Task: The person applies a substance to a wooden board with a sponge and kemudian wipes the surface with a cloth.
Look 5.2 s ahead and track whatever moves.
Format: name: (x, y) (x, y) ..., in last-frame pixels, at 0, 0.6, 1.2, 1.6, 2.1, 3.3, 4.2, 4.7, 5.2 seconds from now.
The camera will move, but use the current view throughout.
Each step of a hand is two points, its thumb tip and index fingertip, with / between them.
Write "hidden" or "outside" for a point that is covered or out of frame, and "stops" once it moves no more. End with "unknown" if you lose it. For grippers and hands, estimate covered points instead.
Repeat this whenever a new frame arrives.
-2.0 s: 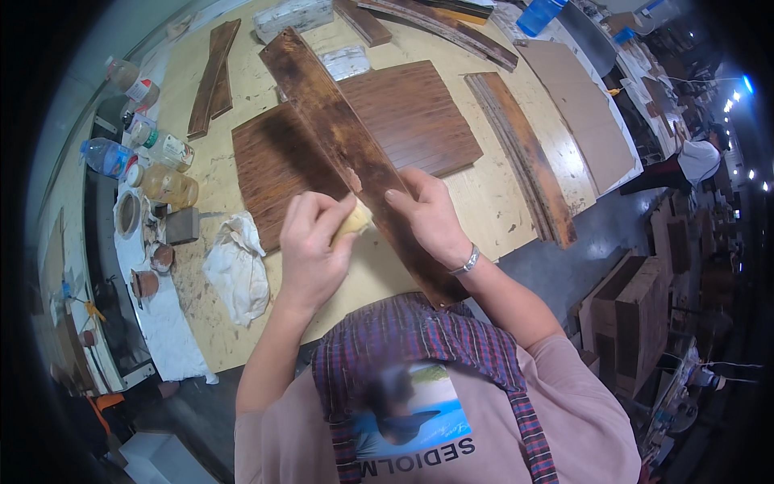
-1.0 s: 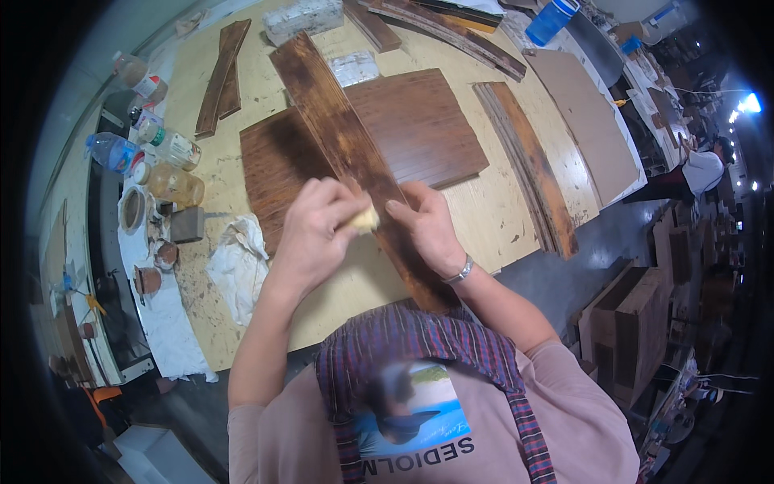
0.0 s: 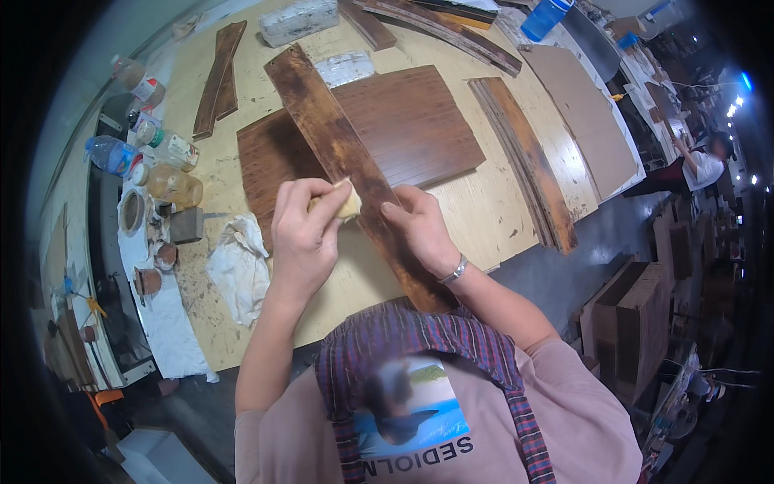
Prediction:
long dark-stained wooden plank: (357, 177) (357, 200) (350, 218) (354, 219) (355, 222) stops
small yellow sponge: (343, 202) (314, 203) (303, 222) (326, 213) (308, 217) (342, 220) (341, 218) (333, 220) (330, 217)
left hand: (336, 220)/(350, 198) (313, 209)/(303, 181) (294, 224)/(293, 202) (312, 218)/(312, 196) (308, 226)/(300, 202) (325, 225)/(331, 214) (324, 222)/(330, 214) (321, 230)/(329, 223) (315, 221)/(324, 214)
right hand: (383, 208)/(380, 206) (380, 221)/(375, 219) (442, 283)/(423, 273) (427, 292)/(423, 278) (424, 296)/(426, 284) (421, 303)/(430, 295) stops

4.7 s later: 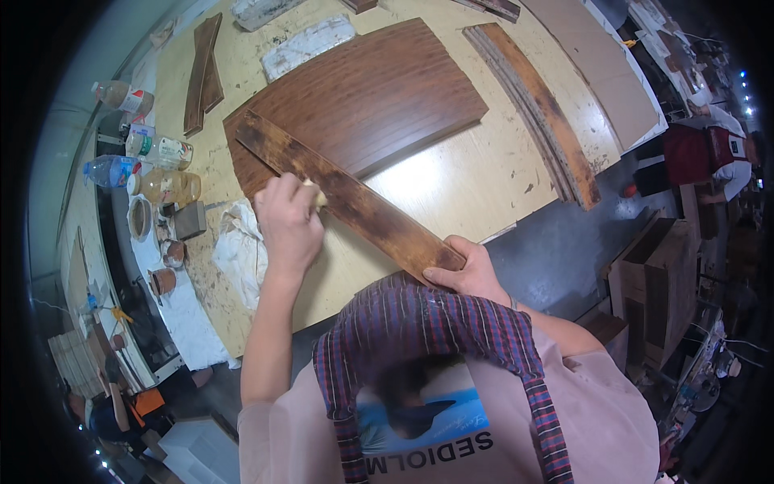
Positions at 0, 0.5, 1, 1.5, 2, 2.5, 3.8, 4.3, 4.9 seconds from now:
long dark-stained wooden plank: (348, 200) (349, 197) (351, 194) (346, 180) (347, 180) (349, 165) (329, 178) (324, 138) (331, 136)
small yellow sponge: (314, 195) (310, 193) (309, 200) (186, 296) (186, 307) (187, 321) stops
stained white cloth: (239, 252) (239, 252) (239, 252) (239, 252) (239, 252) (241, 217) (217, 151) (383, 196) (239, 112)
left hand: (313, 205)/(319, 197) (306, 197)/(312, 188) (305, 207)/(308, 191) (195, 289)/(185, 291) (211, 278)/(196, 276) (269, 230)/(264, 212) (201, 143)/(201, 129) (364, 203)/(360, 160) (234, 131)/(228, 112)
right hand: (427, 272)/(442, 263) (428, 271)/(442, 264) (432, 269)/(438, 259) (449, 232)/(445, 241) (428, 219)/(432, 229) (421, 208)/(428, 210) (431, 232)/(434, 228) (416, 209)/(417, 207) (415, 201)/(415, 199)

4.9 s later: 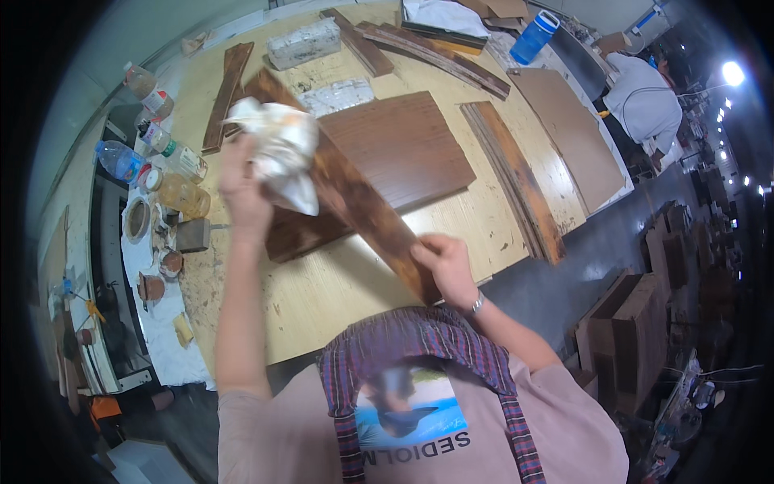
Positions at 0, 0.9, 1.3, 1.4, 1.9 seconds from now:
long dark-stained wooden plank: (346, 186) (357, 188) (346, 190) (361, 221) (349, 225)
stained white cloth: (281, 148) (331, 219) (362, 232) (320, 212) (297, 218)
left hand: (268, 163)/(266, 144) (313, 216)/(312, 199) (359, 238)/(376, 222) (308, 201)/(318, 183) (304, 200)/(305, 195)
right hand: (411, 249)/(410, 248) (406, 235)/(398, 243) (420, 255)/(424, 257) (433, 270)/(438, 268) (426, 293)/(435, 278)

